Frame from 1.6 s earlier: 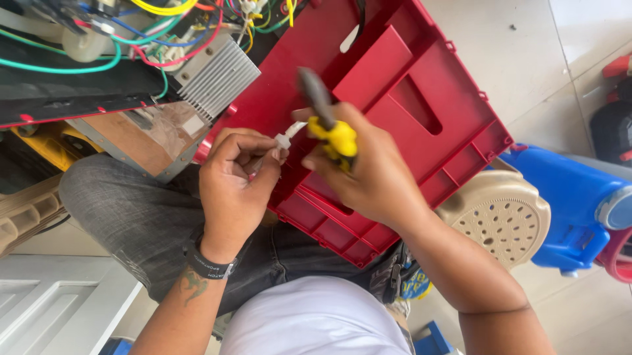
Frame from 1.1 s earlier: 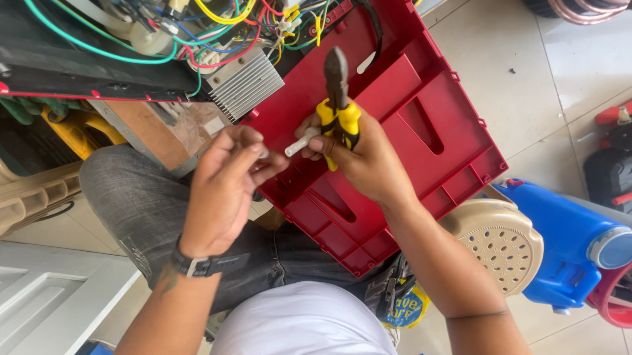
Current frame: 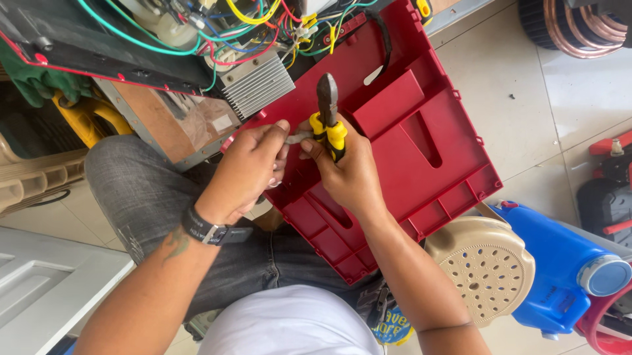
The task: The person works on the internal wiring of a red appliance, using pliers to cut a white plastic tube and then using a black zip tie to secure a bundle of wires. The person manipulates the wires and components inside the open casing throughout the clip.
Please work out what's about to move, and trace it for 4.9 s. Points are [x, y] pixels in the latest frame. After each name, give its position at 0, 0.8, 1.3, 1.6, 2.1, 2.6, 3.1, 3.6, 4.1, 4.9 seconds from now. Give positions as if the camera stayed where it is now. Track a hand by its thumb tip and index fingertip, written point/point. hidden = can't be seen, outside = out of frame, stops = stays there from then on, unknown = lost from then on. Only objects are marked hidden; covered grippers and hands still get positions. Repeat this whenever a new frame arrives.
yellow-handled cutting pliers: [330, 120] [345, 124] [341, 128] [343, 117] [336, 95] [521, 40] outside outside stops
white plastic tube with connector: hidden hidden hidden [312, 131] [309, 102] [325, 110] [325, 110] [325, 110] [319, 93] [319, 74]
short white tube piece: [295, 138] [313, 140] [302, 142] [260, 159] hidden hidden hidden hidden hidden hidden
small white plastic fitting: hidden [289, 186] [283, 204] [266, 216] hidden hidden hidden hidden hidden hidden
left hand: [286, 127]/[282, 154] [303, 136]/[294, 158] [291, 138]/[277, 168] [244, 156]/[256, 188] [198, 119]/[194, 103] [248, 109]/[249, 92] [185, 123]/[194, 111] [257, 112]/[259, 91] [283, 77]/[282, 51] [285, 60]/[281, 42]
right hand: [302, 143]/[304, 129] [318, 144]/[318, 132] [318, 140]/[320, 126] [316, 131]/[319, 116] [307, 115]/[310, 91] [496, 67]/[529, 30] outside outside [322, 108]/[322, 93] [317, 85]/[327, 78]

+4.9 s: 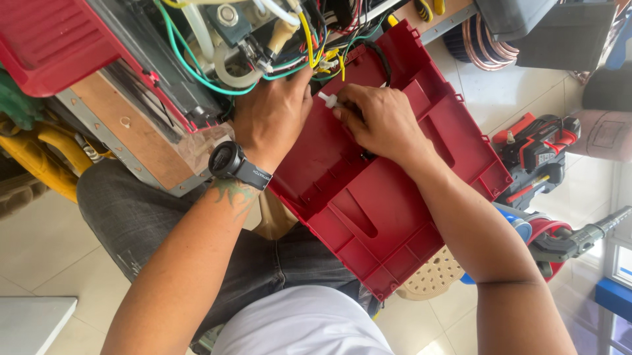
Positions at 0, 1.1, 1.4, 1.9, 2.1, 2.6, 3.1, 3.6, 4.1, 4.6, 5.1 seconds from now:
white plastic tube with connector: [331, 101] hidden hidden hidden hidden [364, 143] [345, 117] [339, 92] [322, 86] [325, 89] [294, 91]
left hand: [308, 89]/[306, 73] [351, 144]/[344, 140] [345, 140]/[348, 145] [354, 147]/[352, 146] [345, 127]/[337, 129] [357, 149]/[351, 144] [330, 136]/[329, 118] [288, 104]/[295, 85] [305, 92]/[303, 75] [300, 87]/[299, 78] [288, 94]/[281, 79]
right hand: [336, 111]/[344, 105] [366, 140]/[362, 131] [367, 143]/[363, 135] [373, 146]/[364, 113] [373, 146]/[366, 117] [371, 150]/[353, 118] [363, 123]/[367, 106] [333, 97]/[335, 83] [324, 94]/[334, 80] [323, 96]/[328, 81] [304, 97]/[305, 70]

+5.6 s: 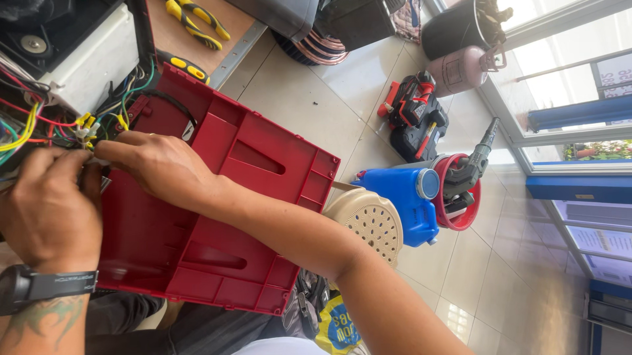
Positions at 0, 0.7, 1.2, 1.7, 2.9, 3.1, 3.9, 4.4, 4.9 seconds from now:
white plastic tube with connector: [99, 161] [123, 158] [121, 163] [119, 159] [114, 166] [116, 164] [112, 167] [118, 161] [103, 170]
left hand: [92, 173]/[87, 166] [92, 171]/[99, 157] [84, 172]/[87, 164] [76, 178]/[87, 170] [86, 169]/[96, 167] [87, 169]/[96, 165] [90, 170]/[99, 166] stops
right hand: [115, 165]/[95, 151] [129, 166]/[117, 144] [128, 173]/[111, 152] [126, 169]/[109, 149] [137, 167]/[113, 161] [140, 161]/[113, 156] [133, 165]/[106, 159] [125, 163]/[117, 154] [122, 169]/[100, 169]

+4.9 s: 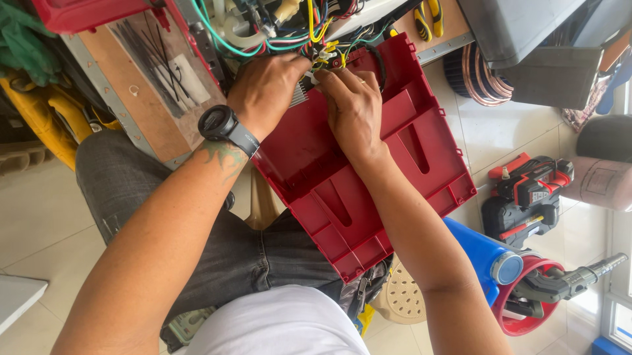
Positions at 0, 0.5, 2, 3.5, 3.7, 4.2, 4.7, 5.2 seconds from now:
white plastic tube with connector: [314, 78] hidden [320, 69] [313, 69] [313, 70] [304, 74] [294, 74] [297, 75]
left hand: [294, 70]/[302, 71] [298, 63]/[300, 64] [289, 69]/[290, 71] [293, 72]/[292, 72] [295, 74]/[294, 73] [291, 74]/[289, 64] [293, 76]/[284, 64] [286, 78]/[285, 62]
right hand: [322, 86]/[316, 76] [318, 87]/[309, 74] [314, 69]/[317, 67] [305, 67]/[312, 71] [304, 68]/[311, 71] [311, 79]/[308, 65] [304, 78]/[303, 73] [308, 76]/[307, 74]

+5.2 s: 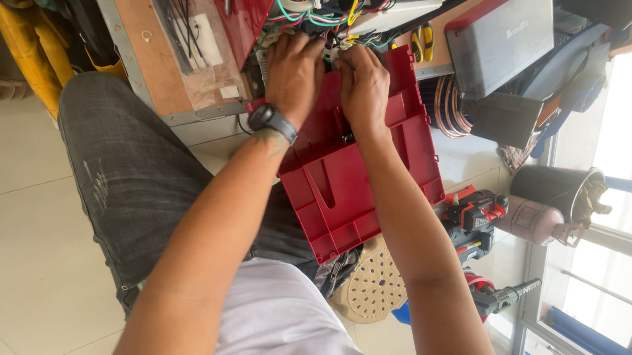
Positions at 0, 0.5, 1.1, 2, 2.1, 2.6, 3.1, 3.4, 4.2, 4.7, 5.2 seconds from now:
right hand: [342, 60]/[344, 57] [351, 62]/[353, 58] [347, 59]/[351, 58] [340, 55]/[342, 52] [340, 55]/[342, 54] [341, 50]/[339, 55] [338, 68]/[341, 60] [339, 66]/[342, 61] [333, 66]/[335, 74] [344, 63]/[343, 52] [336, 57]/[340, 67]

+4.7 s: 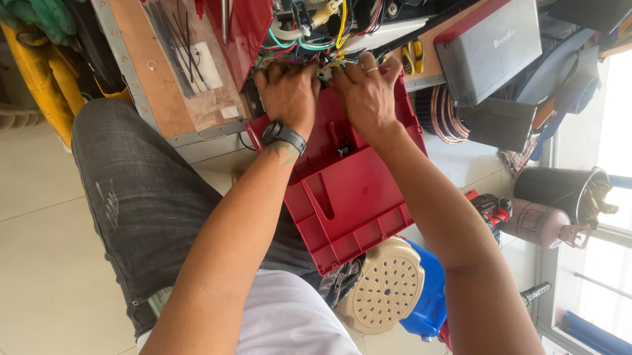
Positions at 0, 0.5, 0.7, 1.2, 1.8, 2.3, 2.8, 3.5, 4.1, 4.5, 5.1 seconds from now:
left hand: [314, 80]/[315, 65] [314, 76]/[316, 69] [314, 74]/[316, 67] [316, 77]/[318, 63] [315, 76]/[317, 65] [315, 76]/[317, 65] [302, 82]/[305, 74] [252, 150]/[260, 139] [236, 151]/[242, 137] [231, 149]/[237, 136] [298, 70]/[297, 73]
right hand: [336, 81]/[336, 71] [329, 76]/[333, 84] [328, 67]/[327, 87] [333, 88]/[341, 80] [331, 80]/[335, 79] [327, 73]/[326, 89] [337, 85]/[338, 77] [325, 76]/[323, 64] [332, 67]/[322, 52] [328, 65]/[325, 57] [330, 68]/[320, 58]

